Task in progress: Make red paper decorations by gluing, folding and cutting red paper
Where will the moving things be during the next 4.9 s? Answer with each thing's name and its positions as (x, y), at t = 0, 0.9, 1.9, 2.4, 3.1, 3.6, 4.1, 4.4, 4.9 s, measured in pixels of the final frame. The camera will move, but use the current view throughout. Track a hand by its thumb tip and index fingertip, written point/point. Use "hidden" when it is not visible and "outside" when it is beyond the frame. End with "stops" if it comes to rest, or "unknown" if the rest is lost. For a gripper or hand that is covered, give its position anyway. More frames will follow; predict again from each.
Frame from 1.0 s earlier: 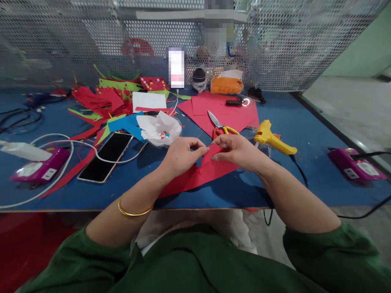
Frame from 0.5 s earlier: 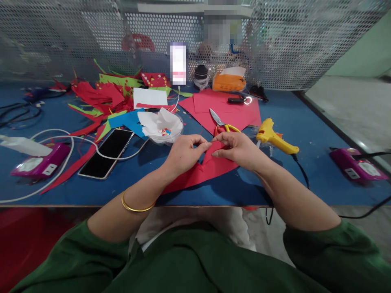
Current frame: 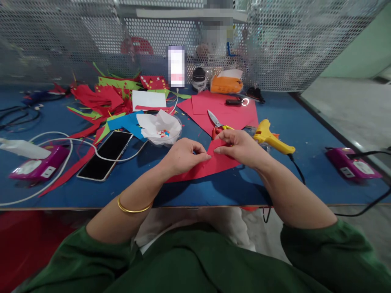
folded red paper cutout with pointed ends: (207, 166) (206, 157) (204, 160) (203, 163) (198, 157) (193, 159) stops
yellow hot glue gun: (269, 138) (269, 138) (295, 120) (216, 135) (219, 149) (210, 157) (209, 156) stops
left hand: (210, 156)/(204, 162) (191, 147)/(195, 146) (192, 151)/(197, 148) (199, 151)/(198, 154) (189, 142)/(190, 140) stops
right hand: (211, 149)/(214, 144) (237, 123)/(235, 119) (269, 130)/(270, 133) (203, 150)/(208, 146) (209, 155)/(215, 149) (202, 168)/(210, 160) (199, 166)/(215, 163) stops

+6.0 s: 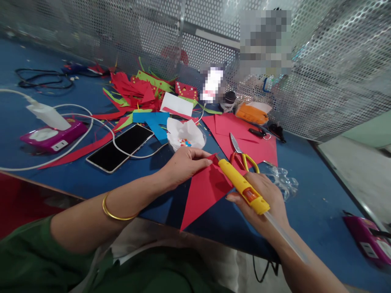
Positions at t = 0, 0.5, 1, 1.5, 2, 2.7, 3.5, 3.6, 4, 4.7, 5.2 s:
folded red paper cutout with pointed ends: (214, 181) (214, 181) (216, 180) (219, 177) (226, 180) (228, 172) (231, 181) (234, 179) stops
yellow hot glue gun: (244, 187) (243, 188) (243, 188) (293, 170) (293, 176) (302, 189) stops
left hand: (213, 162)/(218, 162) (213, 162)/(218, 162) (210, 161)/(217, 160) (216, 161)/(217, 158) (218, 167)/(220, 162) (215, 156)/(223, 152) (220, 155)/(219, 172) (225, 168)/(218, 175) (224, 169)/(219, 173) (227, 173)/(217, 174) (227, 172)/(222, 175)
right hand: (227, 191)/(242, 194) (226, 192)/(242, 196) (227, 194)/(243, 196) (278, 165)/(268, 172) (282, 179)/(295, 185) (256, 167)/(243, 185) (235, 161)/(237, 161) (234, 162)/(237, 159) (227, 165)/(227, 163) (228, 166)/(230, 161) (231, 164)/(233, 158)

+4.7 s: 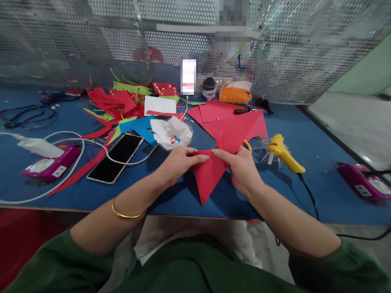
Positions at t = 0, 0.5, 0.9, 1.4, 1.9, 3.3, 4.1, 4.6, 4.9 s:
left hand: (213, 156)/(207, 160) (213, 155)/(211, 159) (211, 159)/(209, 160) (213, 157)/(209, 159) (199, 137)/(207, 153) (177, 124)/(178, 135) (212, 162)/(209, 162) (211, 148)/(208, 161) (211, 160)/(206, 162)
right hand: (212, 149)/(215, 145) (214, 147)/(217, 141) (212, 149)/(216, 144) (211, 149)/(216, 143) (214, 146)/(219, 143) (219, 144)/(223, 140) (210, 151)/(214, 147) (212, 149)/(216, 143) (210, 150)/(214, 147)

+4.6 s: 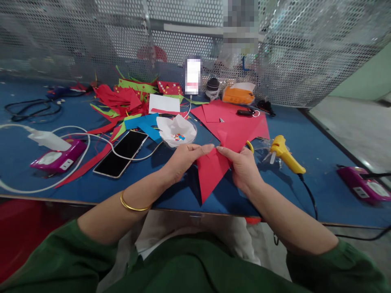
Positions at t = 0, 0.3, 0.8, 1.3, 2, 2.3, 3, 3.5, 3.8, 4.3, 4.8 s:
folded red paper cutout with pointed ends: (222, 157) (222, 158) (221, 158) (222, 159) (219, 169) (225, 164) (220, 155) (221, 155) (224, 153) (220, 156) (220, 158)
left hand: (216, 146)/(212, 158) (215, 157)/(210, 159) (214, 155)/(207, 160) (216, 160)/(206, 165) (215, 148)/(206, 155) (223, 145)/(213, 152) (212, 135)/(205, 144) (213, 135)/(208, 147) (217, 134)/(213, 149) (218, 148)/(212, 155) (220, 149)/(213, 156)
right hand: (217, 147)/(221, 142) (215, 148)/(218, 145) (216, 147)/(220, 144) (223, 141)/(227, 139) (214, 149)/(215, 146) (221, 141)/(221, 141) (215, 131)/(213, 134) (217, 137)/(216, 136) (221, 135)/(221, 135) (220, 136)/(221, 135) (219, 139)/(221, 137)

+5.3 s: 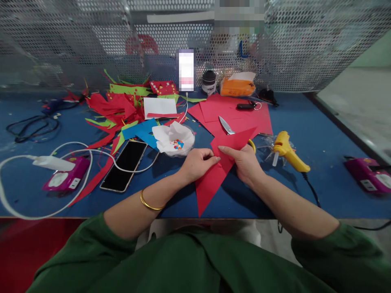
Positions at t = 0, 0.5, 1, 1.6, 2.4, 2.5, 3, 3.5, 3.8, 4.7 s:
folded red paper cutout with pointed ends: (221, 164) (223, 166) (213, 189) (211, 185) (214, 184) (213, 183) (212, 182) stops
left hand: (221, 157)/(213, 165) (219, 164)/(215, 168) (208, 181)/(205, 183) (200, 197)/(204, 190) (206, 191)/(209, 192) (206, 190)/(209, 191) (207, 187)/(208, 190) (206, 185)/(206, 189) (208, 186)/(207, 190) (216, 202)/(214, 189)
right hand: (219, 146)/(221, 142) (225, 142)/(227, 139) (228, 193)/(226, 172) (220, 195)/(215, 187) (227, 191)/(222, 189) (225, 191)/(221, 189) (218, 187)/(219, 188) (218, 186)/(221, 189) stops

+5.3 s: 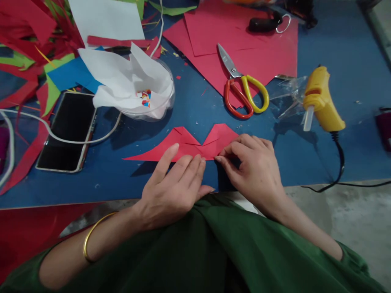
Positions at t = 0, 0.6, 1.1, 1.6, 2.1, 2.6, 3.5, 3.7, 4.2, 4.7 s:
left hand: (213, 185)/(209, 162) (220, 187)/(213, 159) (220, 188)/(217, 157) (221, 186)/(217, 156) (222, 185)/(217, 156) (220, 183)/(218, 158) (219, 182)/(217, 157) (219, 182)/(216, 157) (218, 180)/(217, 156) (217, 180)/(217, 157)
right hand: (220, 154)/(224, 160) (234, 153)/(240, 158) (239, 153)/(241, 156) (242, 148)/(247, 154) (246, 148)/(253, 152) (254, 146)/(260, 150) (226, 190)/(223, 168) (217, 194)/(216, 164) (224, 188)/(228, 160) (229, 188)/(233, 159)

